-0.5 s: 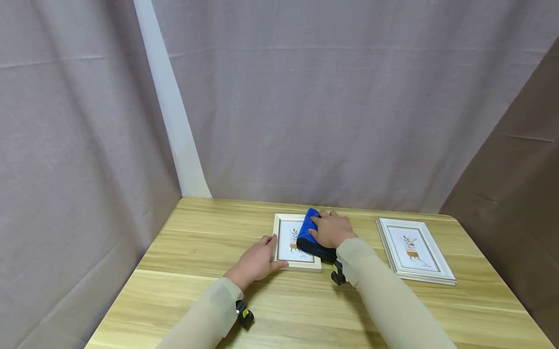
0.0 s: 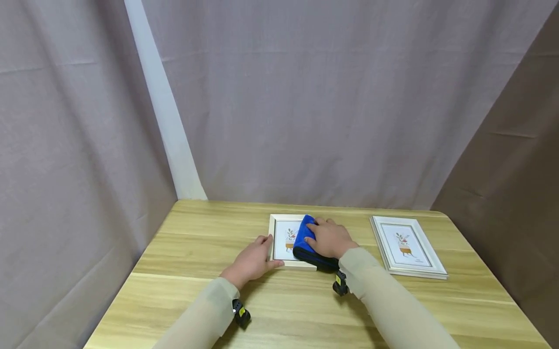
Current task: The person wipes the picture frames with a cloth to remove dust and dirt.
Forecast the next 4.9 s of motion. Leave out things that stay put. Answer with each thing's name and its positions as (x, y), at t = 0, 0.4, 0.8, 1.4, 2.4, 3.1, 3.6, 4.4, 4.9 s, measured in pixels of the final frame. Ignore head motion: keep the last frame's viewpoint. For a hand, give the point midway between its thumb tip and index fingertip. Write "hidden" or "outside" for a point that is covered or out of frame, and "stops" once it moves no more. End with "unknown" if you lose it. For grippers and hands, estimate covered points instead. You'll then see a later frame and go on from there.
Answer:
blue cloth with black trim: hidden (319, 252) (322, 264) (327, 278) (328, 283) (329, 283) (327, 283) (309, 280) (303, 279)

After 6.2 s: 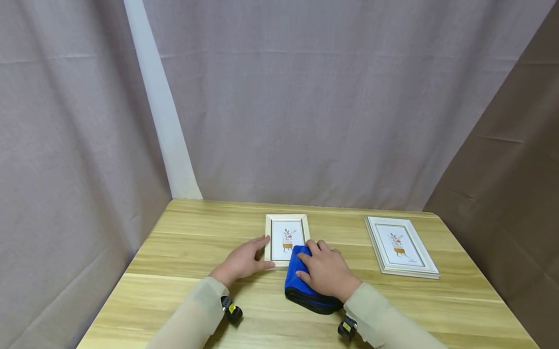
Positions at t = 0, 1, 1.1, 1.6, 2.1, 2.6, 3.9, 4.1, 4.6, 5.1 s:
blue cloth with black trim: (314, 278) (308, 255) (307, 253) (307, 245) (305, 242) (303, 241) (294, 244) (295, 248) (296, 259) (299, 265)
right hand: (306, 262) (304, 237) (304, 235) (303, 229) (300, 228) (296, 228) (284, 236) (285, 240) (286, 247) (289, 253)

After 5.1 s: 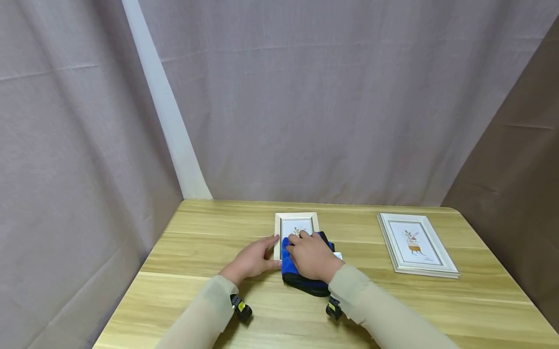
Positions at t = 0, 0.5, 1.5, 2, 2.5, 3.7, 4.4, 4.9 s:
blue cloth with black trim: (307, 264) (312, 269) (308, 255) (308, 247) (307, 250) (308, 276) stops
right hand: (297, 252) (302, 255) (301, 238) (301, 231) (299, 234) (297, 259) (321, 228) (321, 230)

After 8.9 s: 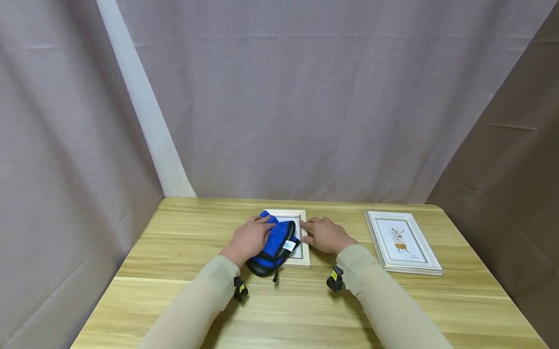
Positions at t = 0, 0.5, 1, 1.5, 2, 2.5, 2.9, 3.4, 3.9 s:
blue cloth with black trim: (272, 243) (271, 239) (272, 240) (272, 244) (273, 254) (275, 262) (277, 270) (279, 281) (285, 299)
left hand: (282, 228) (282, 224) (282, 224) (283, 229) (283, 238) (286, 247) (287, 257) (290, 270) (296, 288)

